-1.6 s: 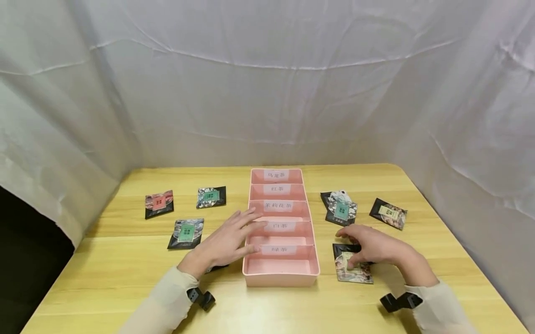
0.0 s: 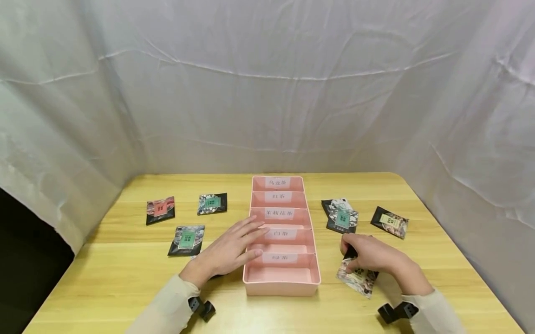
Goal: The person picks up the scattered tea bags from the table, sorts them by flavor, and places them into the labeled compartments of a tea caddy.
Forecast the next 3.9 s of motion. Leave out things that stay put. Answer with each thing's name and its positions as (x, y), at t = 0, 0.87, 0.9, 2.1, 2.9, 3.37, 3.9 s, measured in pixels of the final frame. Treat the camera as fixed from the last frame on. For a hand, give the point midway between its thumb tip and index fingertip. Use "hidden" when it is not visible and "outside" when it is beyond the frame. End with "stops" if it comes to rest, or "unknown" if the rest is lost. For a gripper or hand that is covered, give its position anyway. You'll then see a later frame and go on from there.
black tea bag with yellow label: (357, 275) (353, 245) (353, 245) (341, 218) (324, 190) (315, 179) (306, 172)
right hand: (346, 261) (352, 235) (352, 234) (348, 210) (332, 177) (323, 166) (316, 160)

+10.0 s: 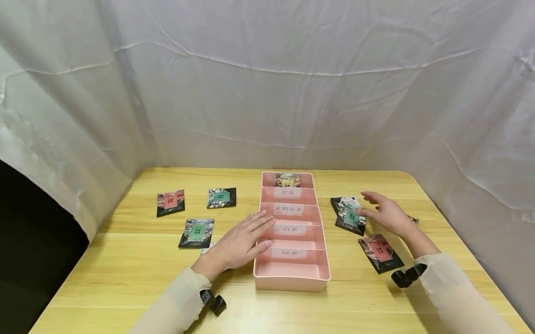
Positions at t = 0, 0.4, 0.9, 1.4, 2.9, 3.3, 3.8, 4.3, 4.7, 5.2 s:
black tea bag with teal label: (352, 217) (352, 217) (353, 216) (357, 216) (348, 196) (341, 191) (328, 190) (312, 196) (303, 200) (297, 205)
right hand: (360, 201) (358, 209) (356, 211) (364, 209) (359, 186) (354, 182) (340, 182) (323, 186) (313, 191) (306, 197)

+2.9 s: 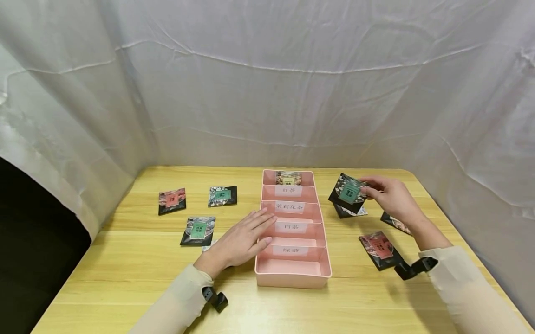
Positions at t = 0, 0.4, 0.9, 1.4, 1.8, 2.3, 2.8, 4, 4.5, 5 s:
black tea bag with teal label: (349, 193) (342, 188) (328, 187) (313, 193) (304, 198) (298, 203) (295, 209) (292, 213) stops
right hand: (360, 184) (354, 180) (340, 180) (324, 184) (314, 189) (307, 194) (302, 200) (299, 206) (306, 202) (317, 202)

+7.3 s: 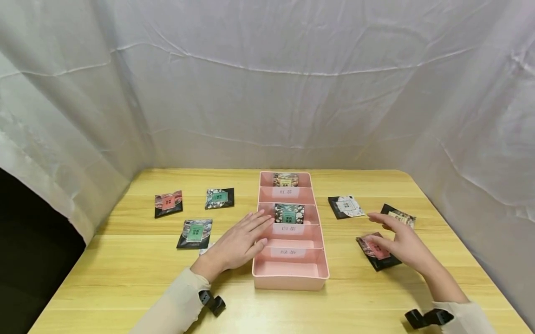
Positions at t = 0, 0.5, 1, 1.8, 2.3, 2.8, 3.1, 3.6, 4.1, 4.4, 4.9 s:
black tea bag with red label: (377, 250) (377, 250) (377, 248) (379, 249) (380, 248) (380, 245) (381, 245) (382, 252) (378, 255) (377, 251) (368, 239)
right hand: (368, 225) (378, 235) (377, 242) (377, 244) (377, 244) (380, 241) (382, 240) (383, 242) (377, 239) (378, 241) (370, 223)

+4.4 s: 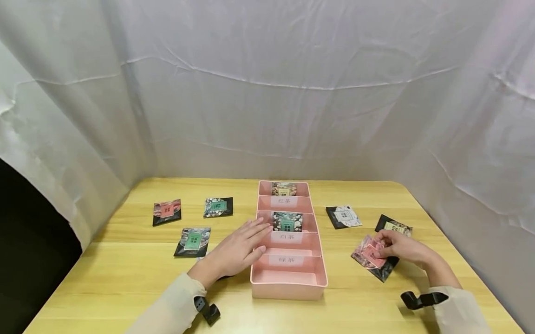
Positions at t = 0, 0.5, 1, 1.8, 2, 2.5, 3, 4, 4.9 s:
black tea bag with red label: (374, 256) (370, 246) (356, 223) (342, 196) (339, 193) (321, 187) (305, 190) (288, 201) (283, 205)
right hand: (376, 250) (367, 231) (362, 209) (352, 184) (350, 181) (334, 175) (316, 180) (296, 192) (292, 198)

